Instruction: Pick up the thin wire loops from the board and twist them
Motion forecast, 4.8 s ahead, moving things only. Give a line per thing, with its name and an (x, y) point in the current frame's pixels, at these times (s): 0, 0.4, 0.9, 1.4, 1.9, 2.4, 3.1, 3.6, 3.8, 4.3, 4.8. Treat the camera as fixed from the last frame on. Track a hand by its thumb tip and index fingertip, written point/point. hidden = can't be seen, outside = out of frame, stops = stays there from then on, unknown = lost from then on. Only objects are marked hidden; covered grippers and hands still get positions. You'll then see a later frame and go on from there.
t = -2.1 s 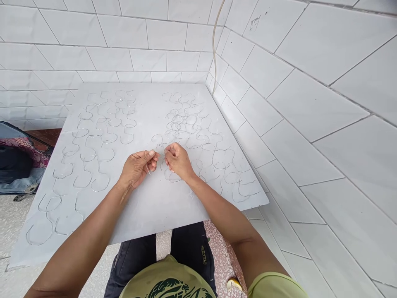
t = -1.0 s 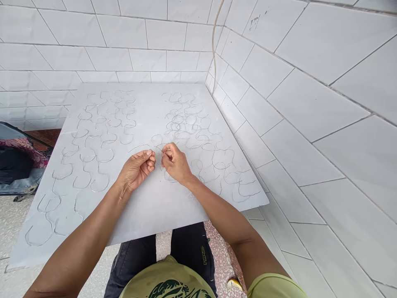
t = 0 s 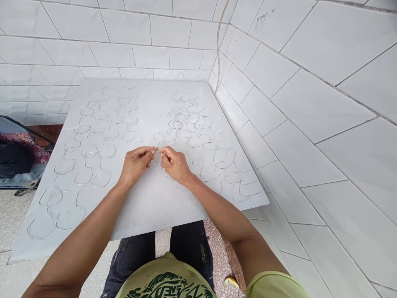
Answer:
thin curved wire loop: (158, 154) (157, 155) (158, 157) (160, 155) (159, 155) (162, 155) (163, 162) stops
left hand: (157, 152)/(157, 151) (154, 154)/(157, 151) (156, 151)/(157, 153) (159, 154)/(161, 157) (158, 151)/(167, 159) (161, 153)/(166, 158) (162, 154)/(168, 160) (167, 158)/(168, 164) (164, 155)/(166, 165) (161, 152)/(162, 164) (160, 157)/(162, 162)
right hand: (162, 155)/(159, 158) (163, 157)/(159, 159) (163, 150)/(160, 158) (165, 147)/(158, 151) (164, 148)/(163, 150) (165, 148)/(164, 149) (167, 145)/(166, 149) (169, 144)/(168, 152) (171, 142)/(169, 150) (168, 145)/(166, 154) (164, 150)/(165, 153)

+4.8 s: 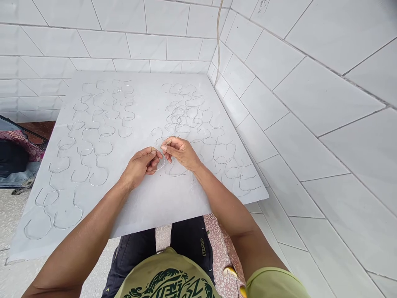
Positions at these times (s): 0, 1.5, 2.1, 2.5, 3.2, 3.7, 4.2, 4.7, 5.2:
thin curved wire loop: (163, 159) (161, 158) (162, 158) (164, 156) (166, 154) (165, 154) (163, 154) (163, 153) (158, 151)
left hand: (159, 153)/(160, 159) (161, 156)/(156, 162) (163, 159)/(159, 164) (161, 156)/(156, 161) (161, 155)/(157, 162) (161, 156)/(158, 161) (161, 155)/(158, 159) (158, 152)/(154, 157) (152, 146)/(153, 151)
right hand: (163, 146)/(163, 149) (169, 148)/(163, 153) (169, 151)/(165, 155) (170, 147)/(172, 149) (169, 147)/(170, 148) (167, 145)/(172, 152) (166, 145)/(168, 150) (171, 144)/(164, 146) (163, 145)/(164, 151)

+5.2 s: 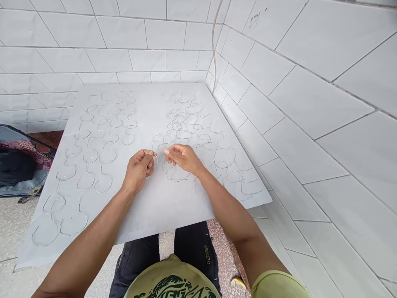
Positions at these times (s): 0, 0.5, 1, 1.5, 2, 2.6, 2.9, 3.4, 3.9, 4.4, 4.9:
thin curved wire loop: (159, 157) (158, 158) (164, 156) (155, 160) (157, 162) (157, 161) (158, 160) (162, 161) (165, 164) (160, 165) (156, 169)
left hand: (154, 153)/(154, 157) (152, 151)/(156, 157) (159, 153)/(161, 160) (152, 149)/(155, 153) (155, 150)/(156, 157) (153, 151)/(153, 155) (151, 150)/(152, 154) (162, 159)/(160, 164) (167, 165)/(166, 169) (152, 151)/(150, 147) (147, 153)/(150, 157)
right hand: (164, 152)/(165, 158) (163, 156)/(160, 158) (170, 151)/(163, 150) (161, 158)/(156, 161) (161, 158)/(156, 162) (161, 159)/(160, 162) (164, 153)/(161, 160) (166, 149)/(161, 152) (167, 147)/(164, 151) (164, 153)/(160, 157) (157, 162)/(154, 167)

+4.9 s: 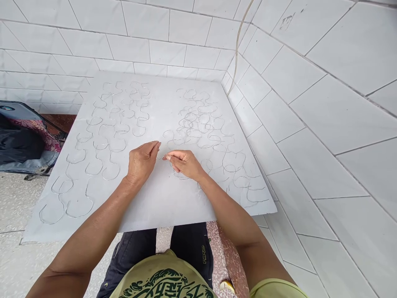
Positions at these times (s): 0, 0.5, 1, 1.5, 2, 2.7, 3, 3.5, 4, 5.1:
thin curved wire loop: (167, 163) (171, 156) (173, 153) (173, 153) (142, 147) (136, 147) stops
left hand: (159, 145)/(161, 151) (161, 142)/(161, 150) (172, 153)/(171, 160) (167, 150)/(167, 159) (184, 178)/(180, 183) (177, 175)/(175, 181) (176, 165)/(174, 171) (154, 145)/(157, 150) (158, 147)/(159, 153) (163, 151)/(163, 154)
right hand: (168, 156)/(163, 161) (178, 144)/(171, 148) (179, 143)/(172, 145) (181, 145)/(178, 151) (147, 140)/(149, 148) (138, 141)/(142, 145) (170, 135)/(173, 143) (191, 165)/(191, 169) (183, 159)/(191, 160) (187, 157)/(193, 160)

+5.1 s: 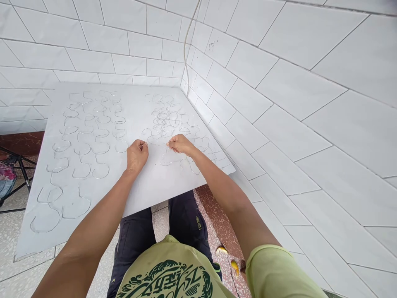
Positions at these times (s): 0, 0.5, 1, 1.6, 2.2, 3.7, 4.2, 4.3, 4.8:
thin curved wire loop: (169, 151) (176, 143) (165, 147) (161, 147) (161, 146) (153, 144) (152, 141) (152, 140) (156, 144)
left hand: (147, 145)/(147, 148) (150, 143)/(150, 148) (157, 144)/(159, 146) (156, 144)/(158, 142) (157, 144)/(157, 145) (149, 141)/(150, 151) (148, 138)/(150, 148) (148, 136)/(148, 146) (155, 142)/(156, 145)
right hand: (168, 146)/(172, 147) (176, 130)/(178, 135) (166, 134)/(168, 138) (165, 136)/(168, 140) (166, 136)/(169, 139) (159, 138)/(157, 143) (160, 138)/(153, 138) (160, 139)/(153, 139) (158, 142)/(151, 140)

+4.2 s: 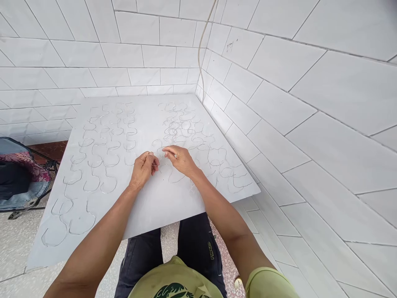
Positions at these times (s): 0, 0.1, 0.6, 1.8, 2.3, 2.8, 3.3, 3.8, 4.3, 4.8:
left hand: (154, 153)/(157, 163) (154, 151)/(154, 161) (162, 157)/(163, 159) (157, 152)/(159, 163) (153, 148)/(157, 161) (163, 156)/(163, 162) stops
right hand: (168, 152)/(161, 152) (168, 152)/(160, 153) (166, 156)/(159, 153) (167, 155)/(159, 156) (165, 160)/(158, 162) (167, 156)/(165, 159) (168, 155)/(163, 159) (168, 157)/(160, 156) (168, 158)/(162, 159) (173, 154)/(168, 156)

